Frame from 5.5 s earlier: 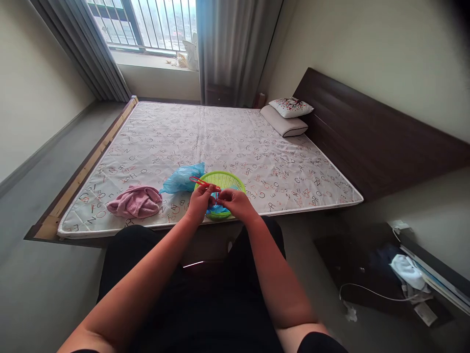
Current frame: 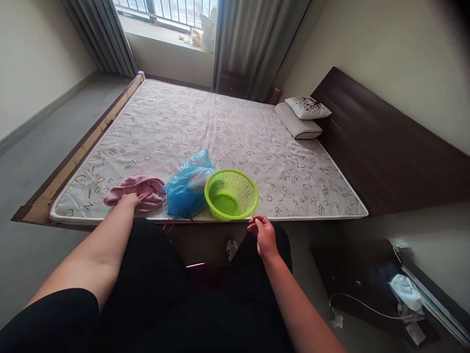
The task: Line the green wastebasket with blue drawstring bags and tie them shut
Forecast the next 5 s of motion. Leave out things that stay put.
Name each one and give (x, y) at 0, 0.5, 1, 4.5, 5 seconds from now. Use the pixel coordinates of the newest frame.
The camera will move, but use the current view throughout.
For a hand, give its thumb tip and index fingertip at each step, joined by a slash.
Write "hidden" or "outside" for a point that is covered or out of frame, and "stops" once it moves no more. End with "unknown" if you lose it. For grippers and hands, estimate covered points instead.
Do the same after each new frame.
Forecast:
green wastebasket: (231, 195) (231, 195) (231, 195) hidden (251, 177)
pink towel: hidden (158, 155) (248, 189) (151, 179) (151, 179)
blue bag with red drawstring: (188, 195) (188, 195) (188, 195) (196, 191) (206, 188)
right hand: (254, 218)/(254, 219) (228, 220)/(227, 205) (231, 198)/(233, 188) unknown

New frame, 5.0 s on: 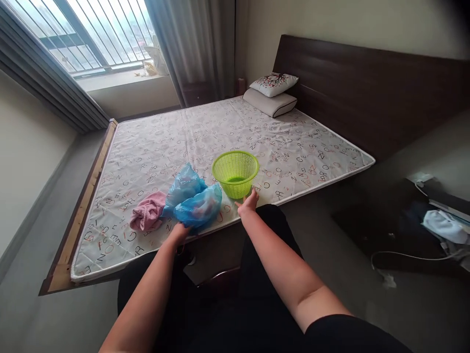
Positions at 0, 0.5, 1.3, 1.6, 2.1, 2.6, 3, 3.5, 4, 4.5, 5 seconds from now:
blue bag with red drawstring: (200, 201) (208, 194) (204, 189) stops
right hand: (252, 191)/(253, 190) (210, 196)/(214, 190) (200, 207)/(199, 197) (202, 197)/(203, 197) (201, 192)/(206, 192) (201, 195)/(208, 196) stops

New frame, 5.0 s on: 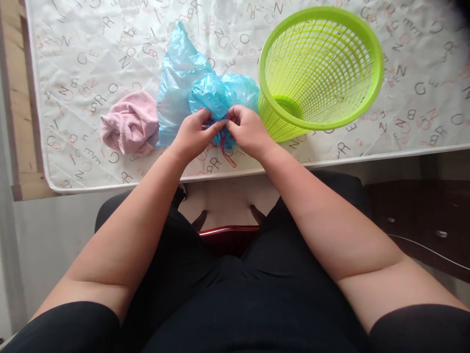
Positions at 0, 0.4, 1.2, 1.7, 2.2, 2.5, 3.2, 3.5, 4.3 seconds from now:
left hand: (223, 124)/(211, 128) (221, 117)/(203, 130) (219, 122)/(209, 130) (219, 123)/(210, 125) (221, 130)/(211, 132) (219, 132)/(210, 132) (216, 134)/(210, 137) (214, 130)/(206, 135) (220, 129)/(208, 133)
right hand: (221, 119)/(228, 122) (216, 124)/(223, 127) (221, 123)/(228, 128) (222, 122)/(230, 123) (224, 128)/(230, 122) (224, 128)/(229, 123) (223, 130)/(225, 128) (222, 129)/(225, 126) (218, 123)/(229, 125)

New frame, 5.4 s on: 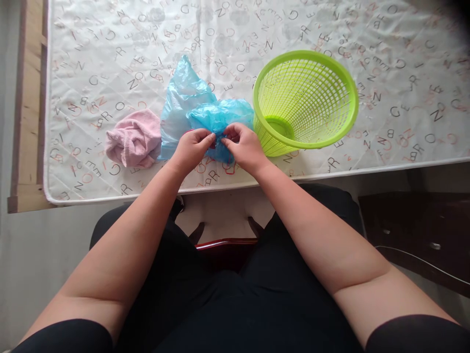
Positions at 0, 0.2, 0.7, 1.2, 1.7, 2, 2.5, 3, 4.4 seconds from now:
left hand: (220, 132)/(212, 145) (218, 135)/(211, 138) (219, 136)/(210, 142) (223, 146)/(209, 148) (216, 138)/(209, 142) (217, 140)/(213, 139) (222, 144)/(220, 142) (216, 145)/(219, 142) (214, 155)/(212, 159)
right hand: (218, 138)/(224, 136) (220, 137)/(223, 137) (220, 133)/(223, 133) (223, 128)/(224, 135) (216, 136)/(223, 138) (223, 134)/(226, 134) (221, 134)/(219, 138) (219, 140)/(219, 138) (225, 148)/(223, 151)

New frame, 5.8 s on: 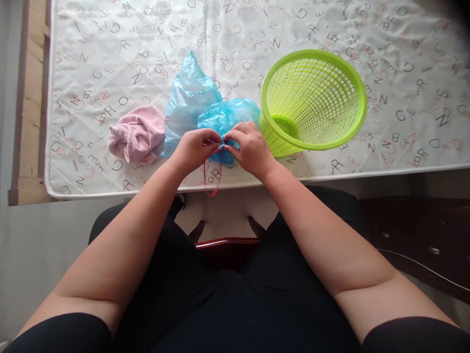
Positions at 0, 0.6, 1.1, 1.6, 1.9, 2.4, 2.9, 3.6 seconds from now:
left hand: (219, 145)/(220, 144) (218, 143)/(219, 143) (217, 142)/(219, 143) (205, 131)/(207, 126) (217, 138)/(216, 138) (222, 148)/(221, 139) (212, 143)/(217, 136) (213, 145)/(221, 136)
right hand: (225, 144)/(223, 142) (230, 140)/(235, 142) (226, 141)/(232, 141) (229, 133)/(237, 135) (225, 136)/(231, 138) (224, 138)/(229, 140) (240, 124)/(234, 132) (229, 131)/(236, 138)

